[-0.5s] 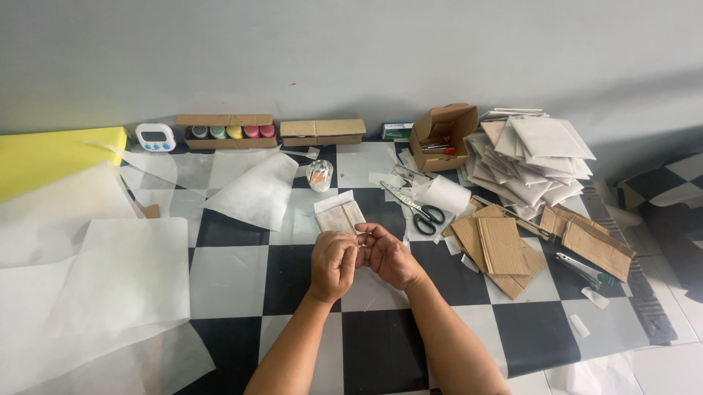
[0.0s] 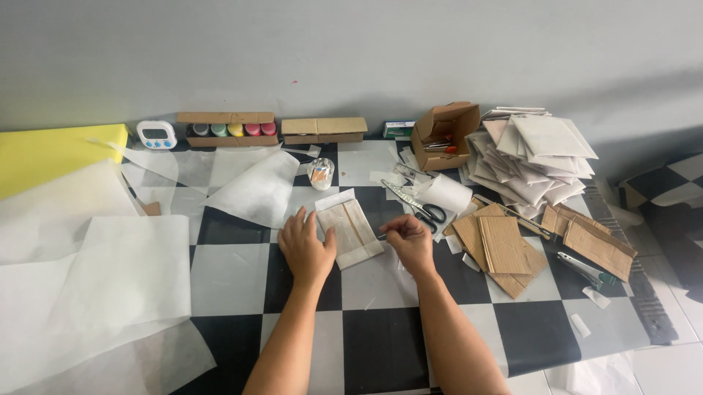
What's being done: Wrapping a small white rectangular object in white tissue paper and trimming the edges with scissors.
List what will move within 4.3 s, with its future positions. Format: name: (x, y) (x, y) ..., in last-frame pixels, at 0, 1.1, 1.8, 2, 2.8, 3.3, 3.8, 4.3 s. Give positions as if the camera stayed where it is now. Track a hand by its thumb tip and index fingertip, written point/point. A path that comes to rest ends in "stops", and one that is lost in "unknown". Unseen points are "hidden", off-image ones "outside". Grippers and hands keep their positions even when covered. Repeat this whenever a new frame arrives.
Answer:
small tissue-wrapped rectangular packet: (348, 228) (361, 232) (364, 244) (363, 244) (358, 223) (346, 227) (348, 229) (347, 234)
left hand: (331, 230)/(313, 214) (353, 227)/(352, 209) (340, 222)/(315, 209) (345, 236)/(317, 209) (344, 228)/(325, 211) (362, 244)/(363, 229) (360, 239)/(361, 219) (362, 236)/(365, 224)
right hand: (388, 233)/(386, 227) (352, 252)/(352, 243) (377, 241)/(378, 232) (371, 243)/(376, 222) (388, 225)/(390, 216) (369, 244)/(372, 235) (368, 256)/(368, 243) (370, 258)/(364, 246)

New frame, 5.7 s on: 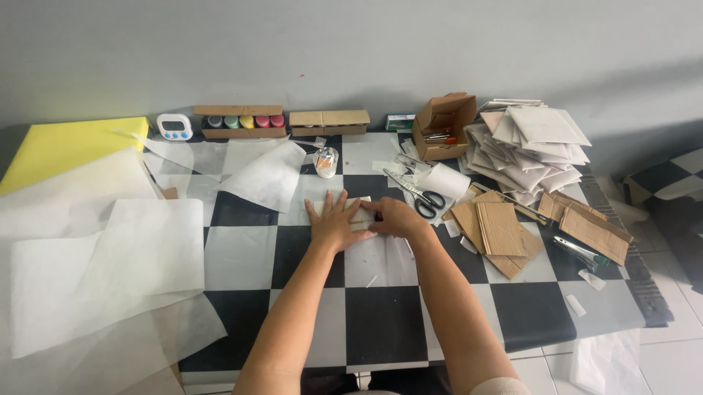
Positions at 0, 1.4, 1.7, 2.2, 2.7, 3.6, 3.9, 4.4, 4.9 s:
white roll of adhesive labels: (446, 181) (446, 181) (446, 181) (446, 181) (454, 181) (436, 180) (433, 184) stops
right hand: (372, 229)/(361, 205) (367, 211)/(361, 203) (364, 215)/(361, 204) (364, 227)/(360, 207) (411, 170)/(411, 166) (417, 157)/(424, 154) (432, 141)/(430, 132) (386, 183)/(377, 179) (376, 208)/(368, 200)

